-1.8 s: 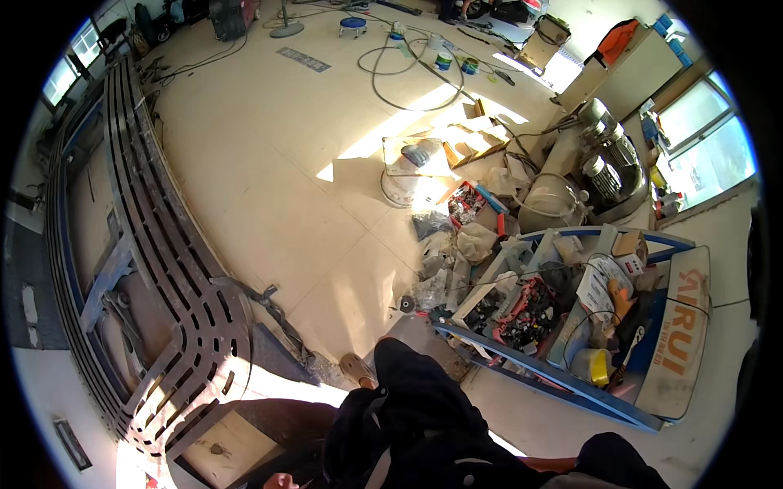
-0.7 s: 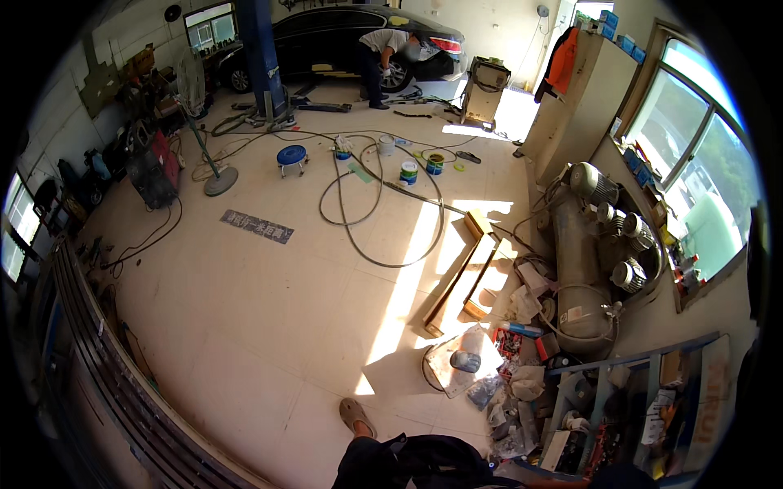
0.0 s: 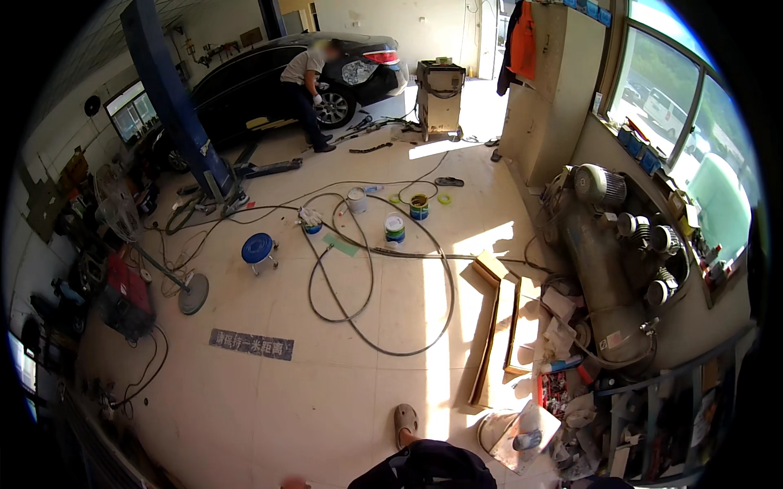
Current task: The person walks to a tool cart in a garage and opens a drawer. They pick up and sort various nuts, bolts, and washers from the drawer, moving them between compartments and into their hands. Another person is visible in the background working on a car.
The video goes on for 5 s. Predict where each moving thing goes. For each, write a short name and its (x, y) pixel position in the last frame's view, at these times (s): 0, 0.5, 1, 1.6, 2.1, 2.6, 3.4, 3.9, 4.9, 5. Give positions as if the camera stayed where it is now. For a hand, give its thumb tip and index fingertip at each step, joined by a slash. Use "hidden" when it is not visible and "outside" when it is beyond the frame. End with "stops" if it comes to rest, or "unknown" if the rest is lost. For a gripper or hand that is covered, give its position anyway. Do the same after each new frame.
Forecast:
left hand: (305, 479)/(308, 481) (316, 395)/(319, 401) (323, 197)/(324, 201) (380, 204)/(380, 209) (429, 115)/(429, 119) (430, 122)/(426, 128) (408, 96)/(408, 98) (380, 99)/(379, 101) (430, 65)/(425, 65) (429, 66)/(426, 66)

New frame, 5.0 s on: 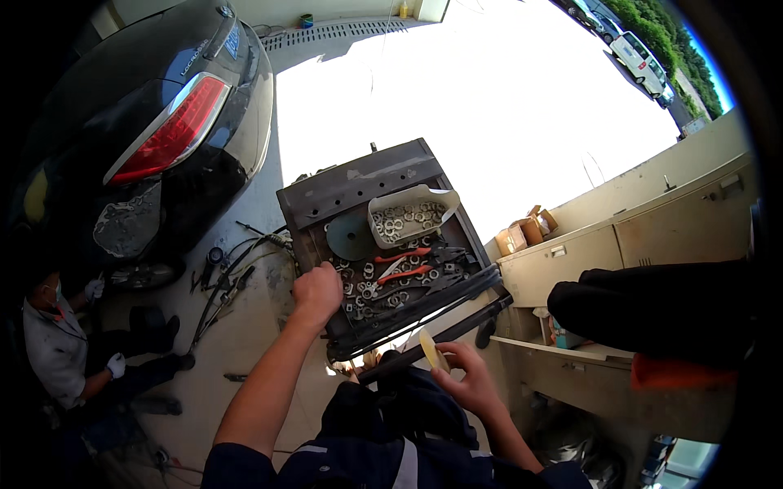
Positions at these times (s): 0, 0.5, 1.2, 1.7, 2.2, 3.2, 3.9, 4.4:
yellow plastic scraper: (431, 351) (431, 311) (451, 295) (453, 298) (488, 299) stops
metal air fitting with black stem: (333, 269) (349, 285) (470, 279) (471, 280) (503, 284) stops
dark green sanding disc: (350, 236) (350, 236) (350, 241) (440, 309) (477, 309) (474, 310) stops
white plastic tub of washers: (410, 216) (410, 216) (410, 216) (410, 216) (410, 216) (410, 216) (411, 217) (375, 160)
left hand: (342, 282)/(326, 284) (348, 332)/(358, 339) (341, 250)/(323, 246) (398, 295)/(391, 297) (330, 238)/(321, 235) (357, 264)/(356, 262) (380, 231)/(364, 254) (335, 186)/(331, 207)
right hand: (435, 370)/(438, 347) (443, 305)/(420, 304) (463, 287)/(443, 285) (463, 290)/(449, 290) (498, 292)/(486, 291) (496, 294)/(485, 294) stops

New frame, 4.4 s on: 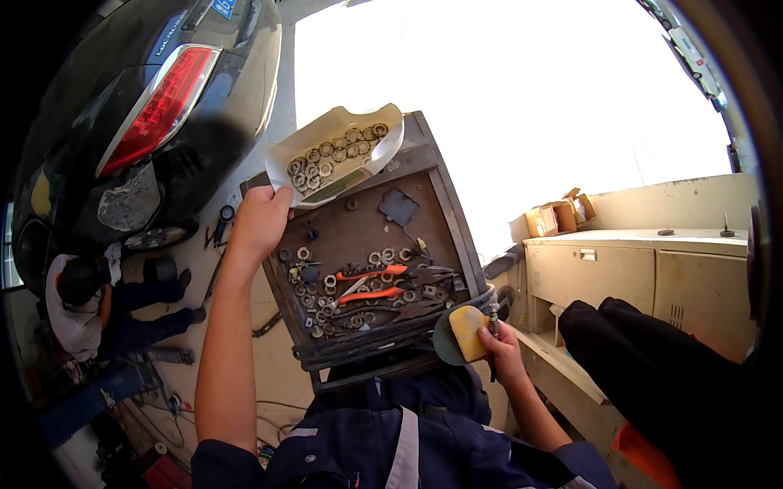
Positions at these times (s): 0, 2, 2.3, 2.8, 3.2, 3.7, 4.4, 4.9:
yellow plastic scraper: (469, 333) (490, 306) (500, 328) (486, 334) (491, 335) (499, 335) (501, 337) (510, 330)
metal air fitting with black stem: (494, 320) (506, 306) (517, 313) (509, 313) (509, 313) (515, 315) stops
dark green sanding disc: (450, 337) (477, 304) (487, 324) (474, 334) (476, 337) (489, 339) (491, 341) (500, 338)
white plastic tub of washers: (335, 155) (357, 173) stops
orange-handled pliers: (385, 281) (453, 324) (480, 342) (472, 347) (473, 347) (480, 337) (481, 339) (488, 337)
silver wrench: (351, 291) (351, 291) (351, 291) (383, 269) (425, 269) (465, 232) (472, 240) (472, 240)
left hand: (287, 189)/(288, 212) (467, 320)/(444, 307) (425, 294)/(417, 290) (379, 281)/(371, 274) (427, 226)/(416, 243) (456, 204)/(443, 211) (457, 222)/(440, 197) (455, 301)/(448, 281)
right hand: (482, 327)/(471, 324) (498, 305)/(478, 291) (512, 326)/(496, 321) (498, 321)/(485, 329) (500, 326)/(487, 332) (508, 327)/(495, 333) (508, 330)/(496, 335) (514, 329)/(504, 332)

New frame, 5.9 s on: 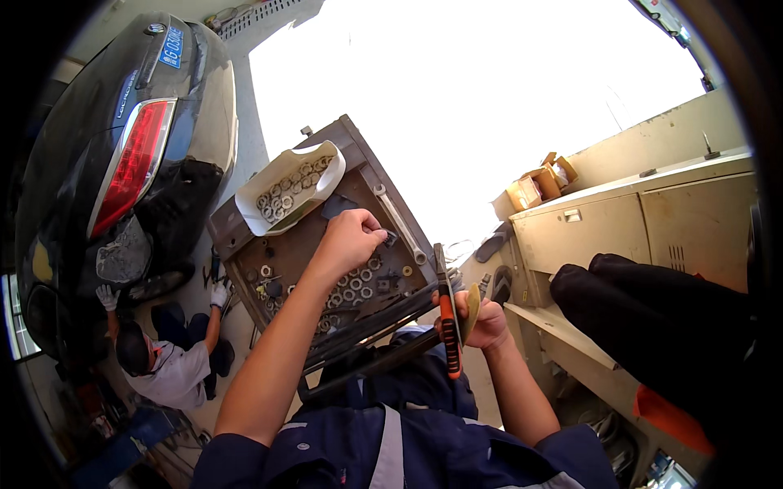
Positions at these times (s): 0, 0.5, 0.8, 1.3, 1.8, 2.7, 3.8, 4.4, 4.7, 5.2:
dark steel pliers: (386, 304) (386, 304) (386, 304) (386, 304) (374, 309) (388, 239) (396, 236) stops
handful of small black fasteners: hidden hidden hidden (335, 237) (335, 237) (335, 237) (338, 254) (316, 264) (330, 250) (317, 255)
left hand: (380, 233)/(373, 232) (409, 277)/(399, 270) (398, 276)/(391, 270) (386, 307)/(383, 293) (355, 327)/(347, 307) (394, 235)/(382, 243) (346, 256)/(340, 250) (326, 264)/(319, 262) (332, 259)/(327, 252) (328, 265)/(317, 257)

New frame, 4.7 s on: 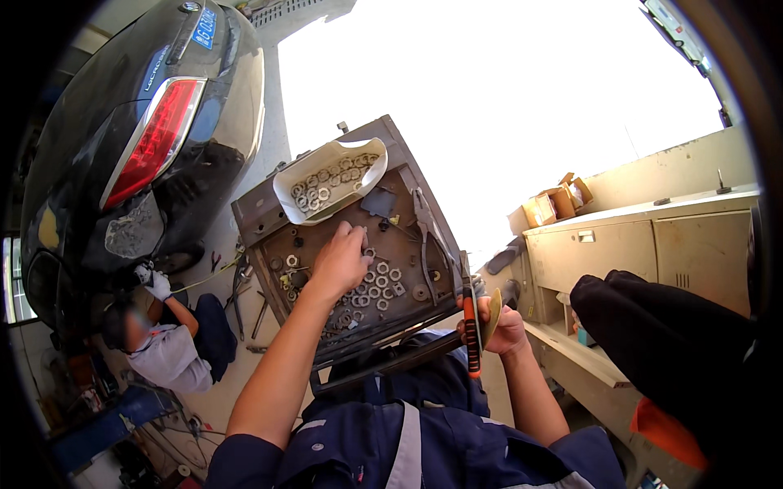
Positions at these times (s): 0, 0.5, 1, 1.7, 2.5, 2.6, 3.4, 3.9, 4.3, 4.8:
yellow plastic scraper: (493, 317) (494, 316) (493, 316) (494, 317) (494, 316) (494, 316) (493, 314) (494, 313) (470, 316) (372, 258)
metal air fitting with black stem: hidden hidden hidden (506, 294) hidden hidden hidden (507, 295) (495, 288) (401, 226)
dark green sanding disc: (480, 324) (480, 323) (481, 323) (480, 324) (480, 324) (480, 324) (480, 322) (481, 321) (450, 323) (359, 271)
orange-handled pliers: (471, 322) (471, 321) (471, 320) (471, 321) (471, 321) (471, 321) (472, 320) (473, 320) (462, 327) (391, 286)
handful of small black fasteners: (361, 246) (347, 249) (360, 268) (372, 269) (367, 290) (369, 284) (367, 291) (343, 285) (330, 296) (313, 309)
left hand: (360, 255)/(357, 248) (355, 260)/(345, 252) (369, 254)/(367, 256) (385, 261)/(380, 261) (375, 276)/(372, 278) (379, 284)/(376, 285) (379, 295)/(375, 285) (351, 284)/(340, 280) (355, 276)/(349, 268) (319, 299)/(317, 294)
right hand: (496, 312)/(486, 316) (497, 313)/(487, 315) (499, 313)/(488, 317) (498, 314)/(487, 317) (498, 313)/(488, 317) (498, 313)/(487, 317) (497, 313)/(488, 316) (498, 312)/(490, 315) (477, 302)/(466, 301) (385, 243)/(380, 249)

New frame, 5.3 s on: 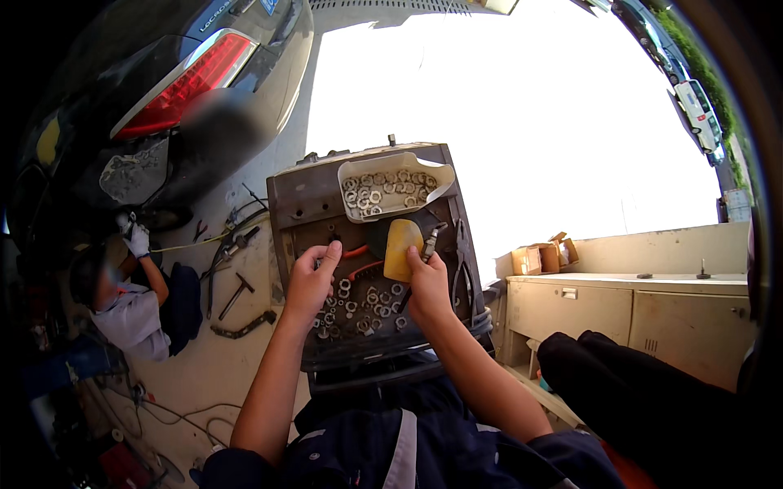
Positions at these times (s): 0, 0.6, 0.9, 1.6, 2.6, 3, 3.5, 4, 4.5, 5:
yellow plastic scraper: (401, 249) (395, 233) (388, 229) (376, 236) stops
metal air fitting with black stem: (431, 246) (424, 232) (414, 232) hidden (378, 214) stops
dark green sanding disc: (384, 241) (382, 228) (375, 225) hidden hidden hidden hidden hidden hidden hidden
white plastic tub of washers: (393, 187) (340, 170) (323, 202) (407, 207) (430, 213) stops
dark steel pliers: (462, 259) (462, 259) (462, 259) (462, 259) (475, 275) (490, 261) (634, 341) (475, 254) (441, 207) (433, 222)
left hand: (341, 244)/(341, 259) (304, 208)/(300, 229) (291, 233)/(293, 256) (410, 275)/(404, 302) (306, 333)/(312, 342) (294, 334)/(300, 345) (292, 328)/(297, 338) (298, 330)/(305, 339) (317, 344)/(325, 340) (304, 279)/(299, 270)
right hand: (411, 245)/(404, 243) (408, 239)/(397, 245) (410, 242)/(418, 242) (435, 187)/(425, 175) (476, 259)/(468, 269) (484, 266)/(490, 262) (648, 349)/(658, 312) (464, 243)/(457, 230) (450, 215)/(446, 199) (434, 305)/(422, 290)

